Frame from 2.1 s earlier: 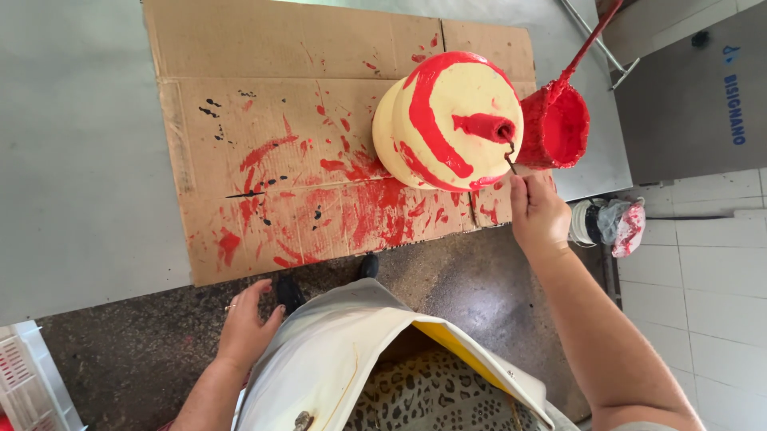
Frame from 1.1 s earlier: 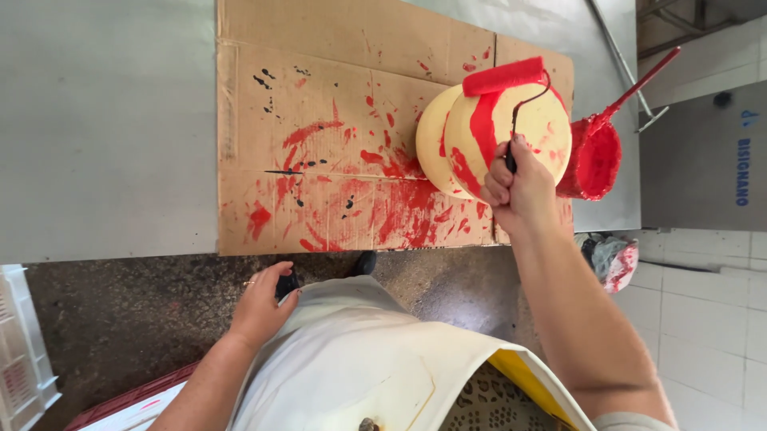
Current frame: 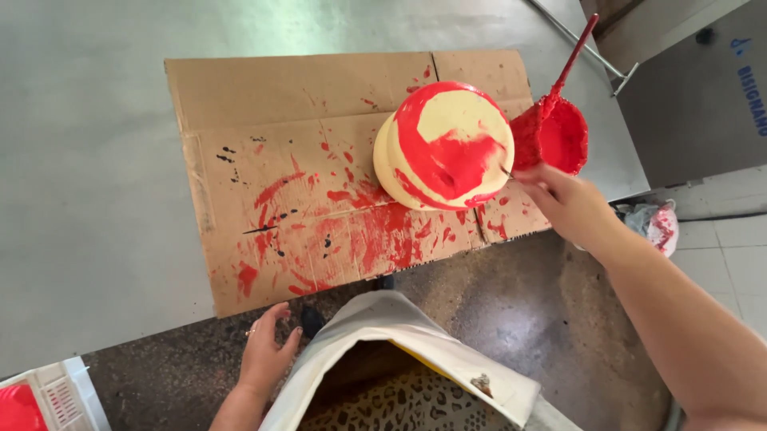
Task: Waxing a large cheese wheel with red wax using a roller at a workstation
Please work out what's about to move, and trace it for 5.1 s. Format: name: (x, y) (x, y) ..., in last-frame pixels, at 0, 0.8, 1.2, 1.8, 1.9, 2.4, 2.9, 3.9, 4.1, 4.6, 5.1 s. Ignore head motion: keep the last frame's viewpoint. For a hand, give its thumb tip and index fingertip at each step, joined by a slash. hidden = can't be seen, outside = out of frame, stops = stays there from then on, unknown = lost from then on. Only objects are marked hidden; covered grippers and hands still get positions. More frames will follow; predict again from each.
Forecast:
small red paint roller with black handle: (475, 159) (419, 111) (486, 155) (501, 91) (504, 105) (494, 122) (486, 145) (505, 93) (477, 78) (452, 86) (510, 152)
left hand: (297, 331)/(286, 306) (338, 308)/(322, 285) (344, 301)/(324, 281) (351, 293)/(332, 275) (348, 297)/(325, 279) (355, 288)/(336, 270) (362, 283)/(342, 264) (365, 289)/(340, 270) (370, 282)/(348, 260) (384, 272)/(363, 250) (376, 280)/(355, 260)
right hand: (527, 183)/(516, 179) (469, 127)/(456, 122) (551, 155)/(536, 149) (567, 78)/(548, 86) (570, 97)/(556, 103) (561, 130)/(543, 125) (569, 154)/(531, 145) (557, 111)/(538, 108) (526, 105)/(510, 102) (514, 126)/(486, 94) (592, 172)/(558, 157)

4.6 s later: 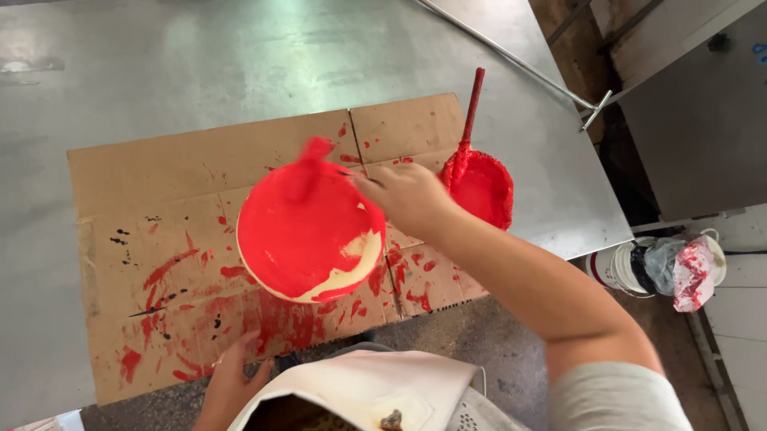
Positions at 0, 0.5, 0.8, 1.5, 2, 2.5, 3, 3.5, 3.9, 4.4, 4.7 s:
small red paint roller with black handle: (307, 169) (383, 234) (252, 209) (271, 260) (404, 209) (379, 192) (394, 244) (384, 255) (402, 242) (354, 261) (359, 268)
left hand: (271, 359)/(258, 331) (260, 369)/(247, 343) (268, 365)/(258, 335) (240, 386)/(231, 356) (236, 389)/(227, 357) (249, 388)/(231, 362) (264, 367)/(249, 344) (281, 351)/(271, 323) (289, 359)/(275, 335) (258, 368)/(247, 342) (247, 374)/(240, 347)
right hand: (395, 201)/(348, 173) (482, 255)/(434, 241) (328, 227)/(303, 211) (359, 277)/(309, 256) (459, 264)/(454, 277) (418, 235)/(416, 261) (436, 289)/(432, 303) (431, 290)/(435, 294) (450, 284)/(445, 300) (407, 291)/(399, 308) (417, 287)/(417, 313)

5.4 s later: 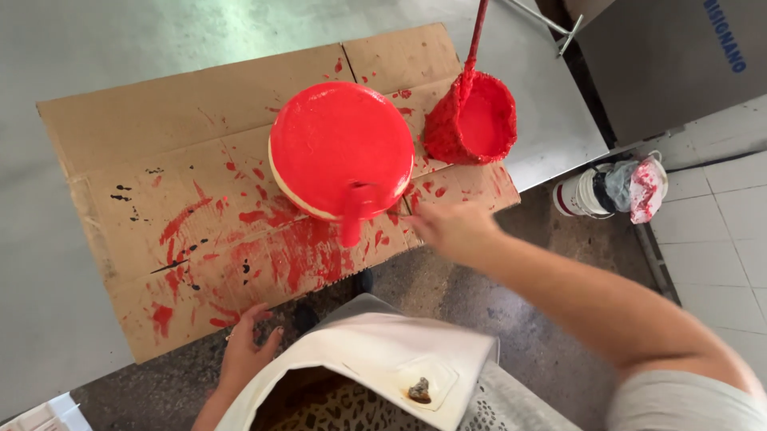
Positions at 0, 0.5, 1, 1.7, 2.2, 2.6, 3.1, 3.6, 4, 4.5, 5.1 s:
small red paint roller with black handle: (354, 215) (353, 224) (375, 195) (414, 168) (397, 172) (413, 193) (407, 175) (401, 199) (407, 184) (406, 184) (405, 194)
cheese wheel coated in red wax: (342, 150) (342, 150) (342, 150) (342, 150) (342, 150) (342, 150) (342, 150) (341, 150) (339, 148) (337, 149) (372, 142)
left hand: (278, 329)/(266, 305) (261, 346)/(249, 321) (248, 344)/(238, 318) (268, 325)/(257, 299) (289, 321)/(277, 295) (284, 312)/(273, 292) (261, 234)/(255, 221) (265, 171)/(274, 174) (273, 181)/(277, 182) (280, 181)/(282, 180) (323, 208)/(362, 206)
right hand: (406, 226)/(429, 227) (405, 236)/(425, 243) (427, 213)/(440, 232) (430, 212)/(423, 236) (417, 225)/(423, 239) (431, 232)/(429, 255) (415, 223)/(413, 248) (405, 245)/(406, 273) (418, 229)/(417, 255) (421, 228)/(423, 251) (426, 233)/(418, 251)

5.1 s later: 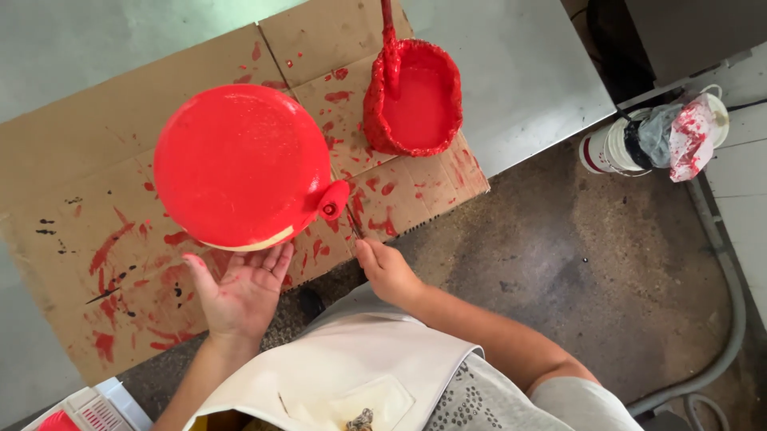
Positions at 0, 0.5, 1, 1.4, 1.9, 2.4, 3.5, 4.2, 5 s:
small red paint roller with black handle: (333, 201) (339, 186) (336, 195) (329, 223) (244, 246) (286, 250) (353, 253) (309, 231) (323, 214)
left hand: (180, 257)/(246, 241) (203, 257)/(263, 230) (206, 261)/(265, 241) (252, 280)/(264, 268) (232, 347)/(239, 333) (184, 387)/(195, 372) (168, 385)/(186, 371) (192, 373)/(206, 361) (234, 361)/(245, 348)
right hand: (359, 245)/(355, 263) (361, 236)/(358, 255) (363, 241)/(363, 257) (376, 261)/(376, 277) (294, 282)/(284, 296) (322, 292)/(326, 313) (373, 314)/(379, 308) (352, 247)/(367, 254) (377, 215)/(393, 217)

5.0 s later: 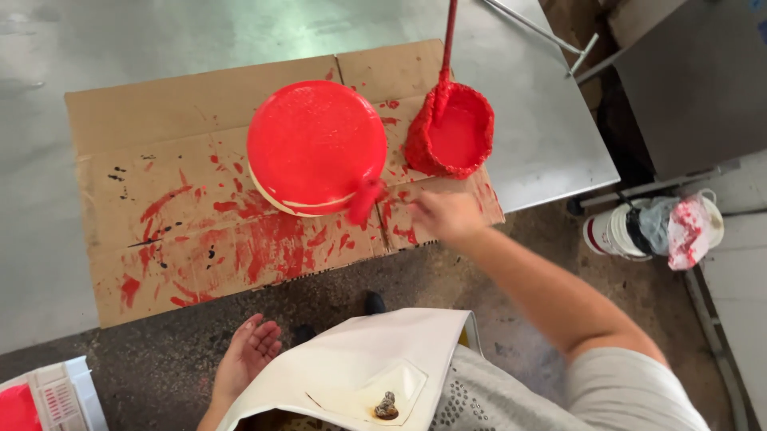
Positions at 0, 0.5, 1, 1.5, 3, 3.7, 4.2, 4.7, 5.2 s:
small red paint roller with black handle: (364, 200) (331, 204) (281, 175) (304, 209) (261, 188) (348, 211) (369, 203) (376, 196) (336, 249)
left hand: (249, 324)/(259, 317) (264, 324)/(272, 315) (258, 324)/(266, 316) (237, 329)/(247, 322) (236, 313)/(249, 307) (252, 316)/(265, 309) (266, 317)/(276, 309) (286, 311)/(293, 301) (366, 274)/(375, 253)
right hand: (411, 208)/(424, 215) (379, 199)/(398, 203) (365, 190)/(335, 175) (362, 235)/(347, 255) (307, 218)/(316, 230) (399, 224)/(402, 223) (418, 214)/(418, 210) (429, 215)/(425, 207) (406, 266)/(401, 253)

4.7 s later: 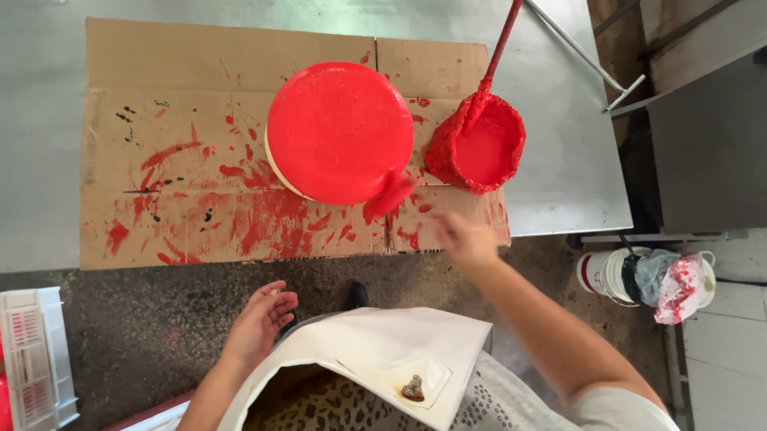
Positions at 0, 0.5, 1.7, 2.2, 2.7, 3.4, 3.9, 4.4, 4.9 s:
small red paint roller with black handle: (389, 196) (339, 244) (261, 248) (289, 230) (386, 217) (375, 204) (369, 198) (415, 220) (403, 117)
left hand: (274, 293)/(283, 285) (367, 278)/(379, 258) (312, 249)/(323, 235) (340, 246)/(351, 234) (395, 267)/(389, 237) (319, 314)/(321, 299) (327, 309)/(330, 296) (305, 310)/(309, 297) (210, 263)/(217, 253)
right hand: (439, 227)/(437, 218) (406, 276)/(405, 262) (449, 307)/(441, 296) (477, 324)/(472, 322) (409, 248)/(411, 280) (402, 229)/(404, 259) (398, 225)/(400, 256) (452, 237)/(452, 268) (437, 183)/(431, 176)

